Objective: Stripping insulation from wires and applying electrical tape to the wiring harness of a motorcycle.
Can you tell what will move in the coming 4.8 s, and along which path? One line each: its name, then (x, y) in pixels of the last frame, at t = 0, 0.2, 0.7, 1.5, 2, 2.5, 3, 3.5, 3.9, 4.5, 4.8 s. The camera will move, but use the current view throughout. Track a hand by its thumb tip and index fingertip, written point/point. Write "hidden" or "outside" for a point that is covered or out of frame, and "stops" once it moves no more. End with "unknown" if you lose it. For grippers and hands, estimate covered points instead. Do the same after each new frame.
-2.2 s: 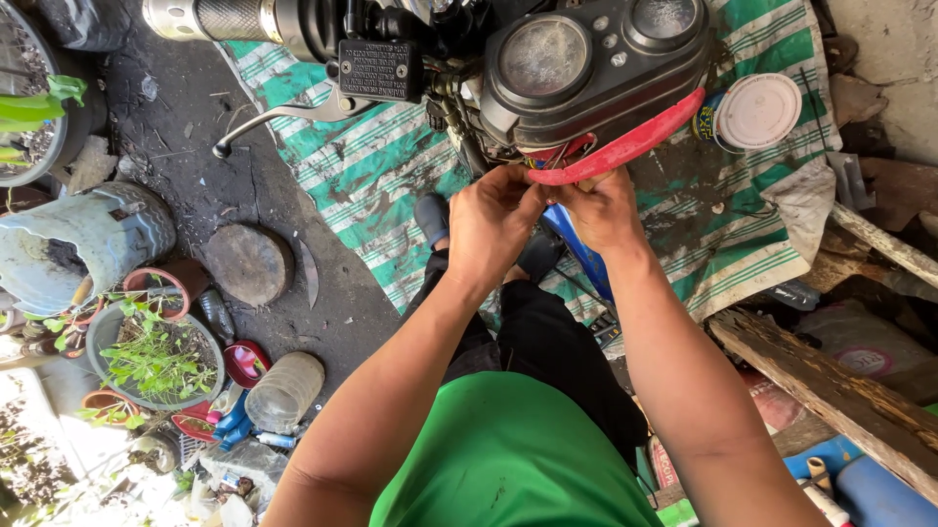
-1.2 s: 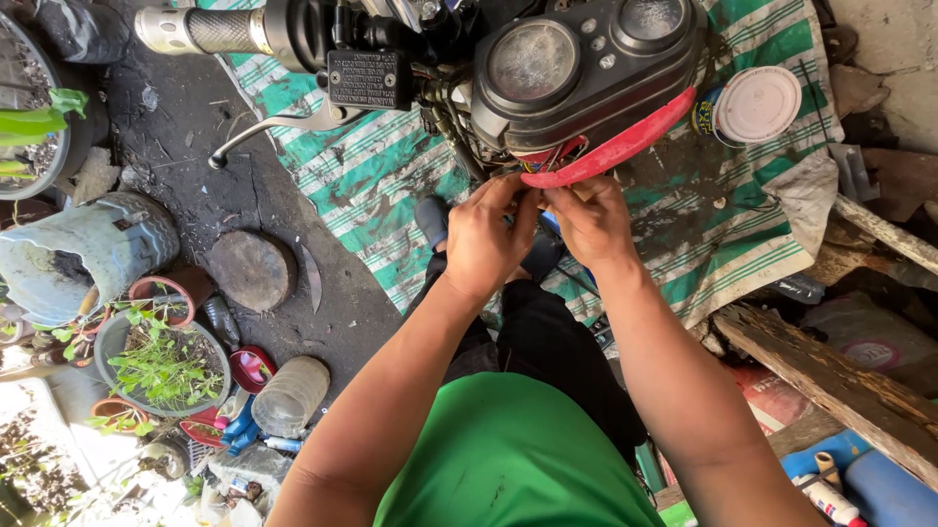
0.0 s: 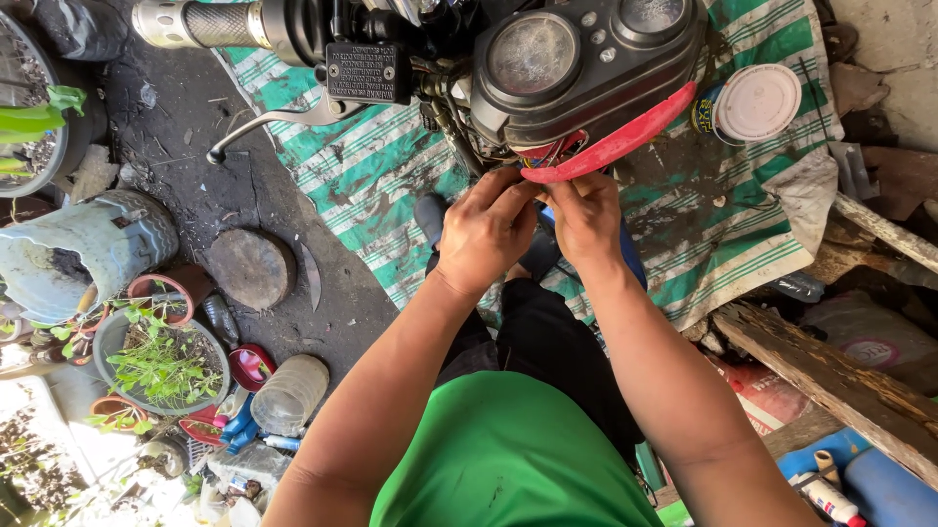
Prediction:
left hand: (527, 190)/(539, 186) (525, 189)/(537, 183) (522, 176)/(515, 152) (529, 178)/(512, 157) (532, 178)/(513, 154) (538, 176)/(514, 149) stops

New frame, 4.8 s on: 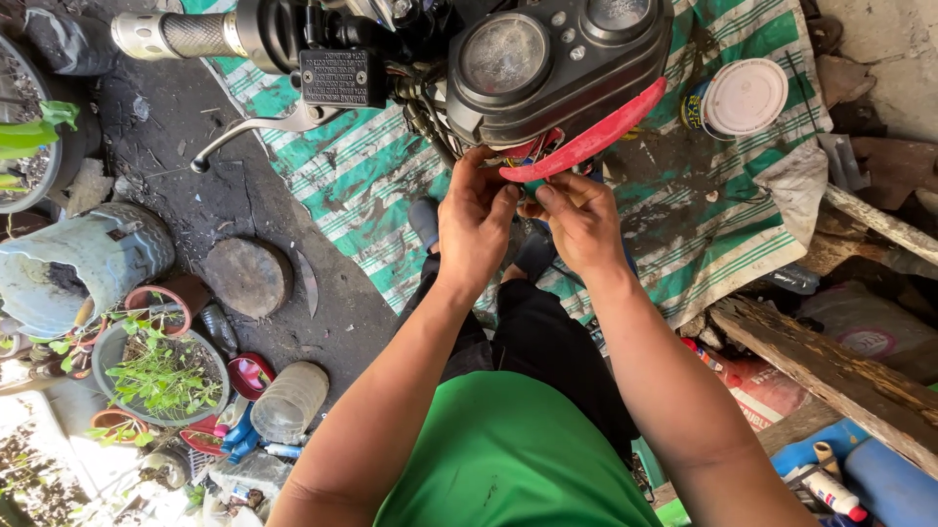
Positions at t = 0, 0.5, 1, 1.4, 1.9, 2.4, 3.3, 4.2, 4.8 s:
left hand: (510, 191)/(495, 144) (513, 189)/(494, 144) (523, 191)/(502, 145) (518, 191)/(496, 144) (516, 191)/(497, 145) (515, 191)/(498, 147) (517, 189)/(503, 153) (517, 186)/(497, 173) (510, 184)/(499, 175)
right hand: (538, 187)/(534, 184) (540, 186)/(532, 182) (551, 192)/(536, 179) (529, 183)/(540, 155) (534, 181)/(538, 168) (536, 184)/(542, 170) (534, 177)/(543, 168) (553, 191)/(549, 188) (542, 190)/(540, 201)

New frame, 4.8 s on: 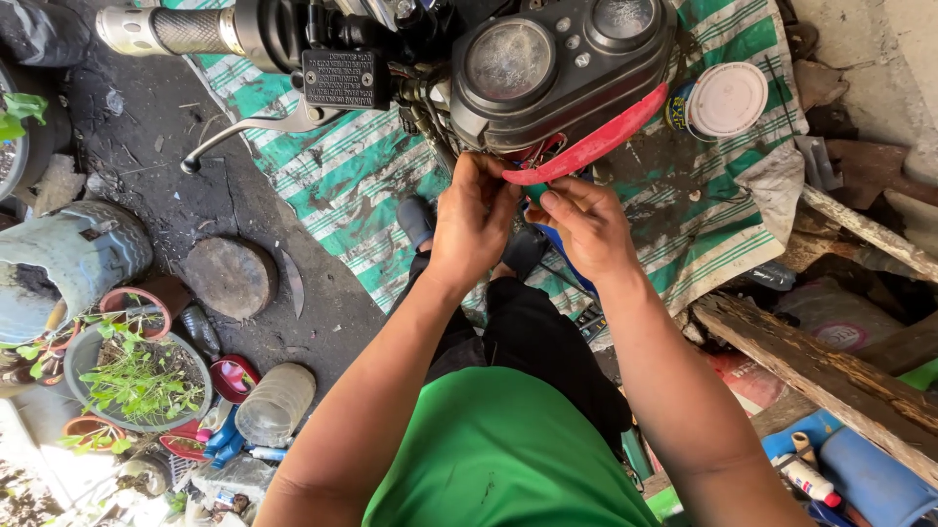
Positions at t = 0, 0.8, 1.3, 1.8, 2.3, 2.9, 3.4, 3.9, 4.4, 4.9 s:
left hand: (510, 186)/(500, 176) (511, 189)/(509, 175) (515, 190)/(513, 178) (516, 186)/(517, 172) (515, 187)/(516, 176) (495, 187)/(503, 159) (509, 184)/(499, 172) (529, 194)/(495, 153) (530, 208)/(497, 156) (523, 205)/(511, 165)
right hand: (542, 192)/(540, 202) (545, 196)/(535, 198) (528, 190)/(525, 186) (525, 181)/(533, 177) (518, 175)/(531, 174) (522, 177)/(523, 185) (523, 174)/(520, 171) (520, 180)/(511, 171) (549, 207)/(565, 196) (538, 189)/(524, 182)

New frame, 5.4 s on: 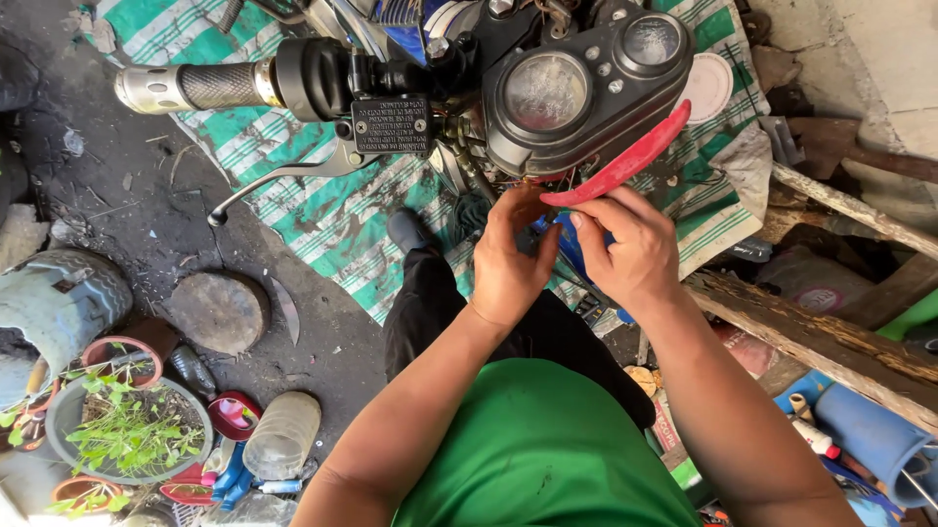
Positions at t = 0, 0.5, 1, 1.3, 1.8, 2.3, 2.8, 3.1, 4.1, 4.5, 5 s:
left hand: (557, 225)/(526, 185) (547, 214)/(534, 196) (545, 210)/(536, 191) (547, 209)/(539, 192) (550, 209)/(540, 191) (544, 209)/(525, 191) (548, 207)/(523, 188) (553, 210)/(527, 187) (543, 207)/(521, 188) (545, 203)/(526, 186) (549, 200)/(524, 184)
right hand: (573, 207)/(567, 205) (572, 215)/(567, 197) (569, 208)/(559, 193) (572, 212)/(558, 191) (604, 220)/(604, 212) (547, 195)/(550, 200) (535, 198)/(540, 173) (548, 187)/(546, 181) (548, 188)/(548, 196) (550, 177)/(543, 187) (546, 203)/(545, 207)

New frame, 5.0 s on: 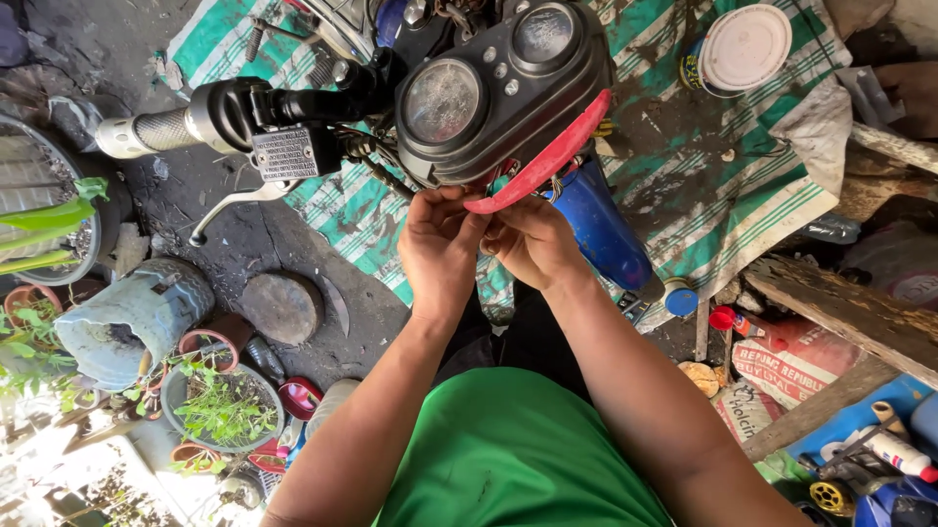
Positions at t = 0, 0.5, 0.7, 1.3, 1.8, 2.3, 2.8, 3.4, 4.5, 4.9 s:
right hand: (499, 206)/(496, 211) (500, 202)/(495, 202) (501, 203)/(500, 205) (502, 203)/(502, 205) (503, 203)/(506, 205) (502, 202)/(514, 193) (511, 210)/(510, 206) (509, 215)/(508, 210) (504, 215)/(505, 216) (495, 216)/(496, 219)

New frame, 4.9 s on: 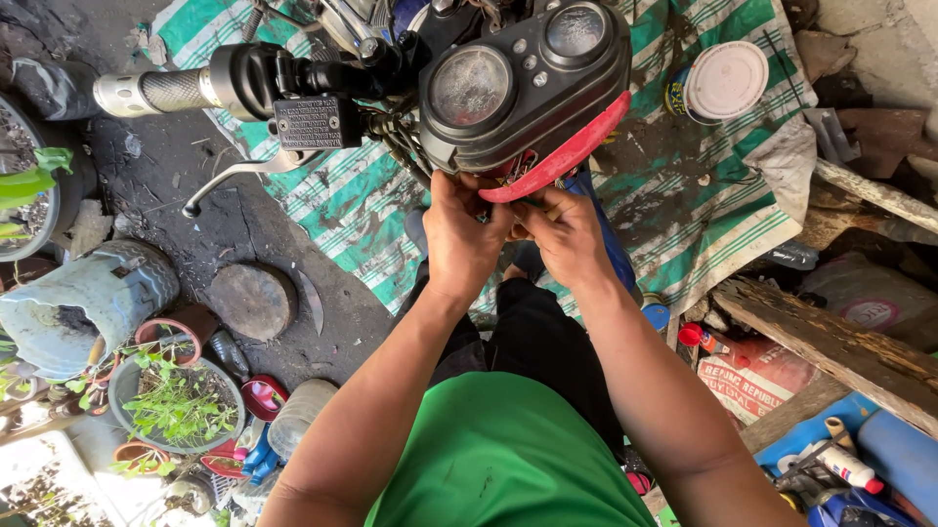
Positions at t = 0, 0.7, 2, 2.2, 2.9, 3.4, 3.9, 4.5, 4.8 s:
green electrical tape roll: hidden (522, 210) (515, 208) (503, 209) (494, 206) (494, 206) (501, 209) (499, 206) hidden
left hand: (499, 203)/(474, 189) (497, 200)/(476, 188) (490, 210)/(466, 179) (491, 211)/(477, 187) (493, 212)/(487, 192) (491, 214)/(486, 192) (495, 210)/(494, 182) (497, 211)/(501, 185) (502, 214)/(503, 188)
right hand: (502, 207)/(502, 211) (521, 224)/(514, 214) (504, 194)/(501, 178) (502, 195)/(496, 178) (503, 193)/(505, 184) (503, 197)/(507, 187) (504, 197)/(505, 186) (506, 191)/(502, 188) (505, 181)/(497, 188)

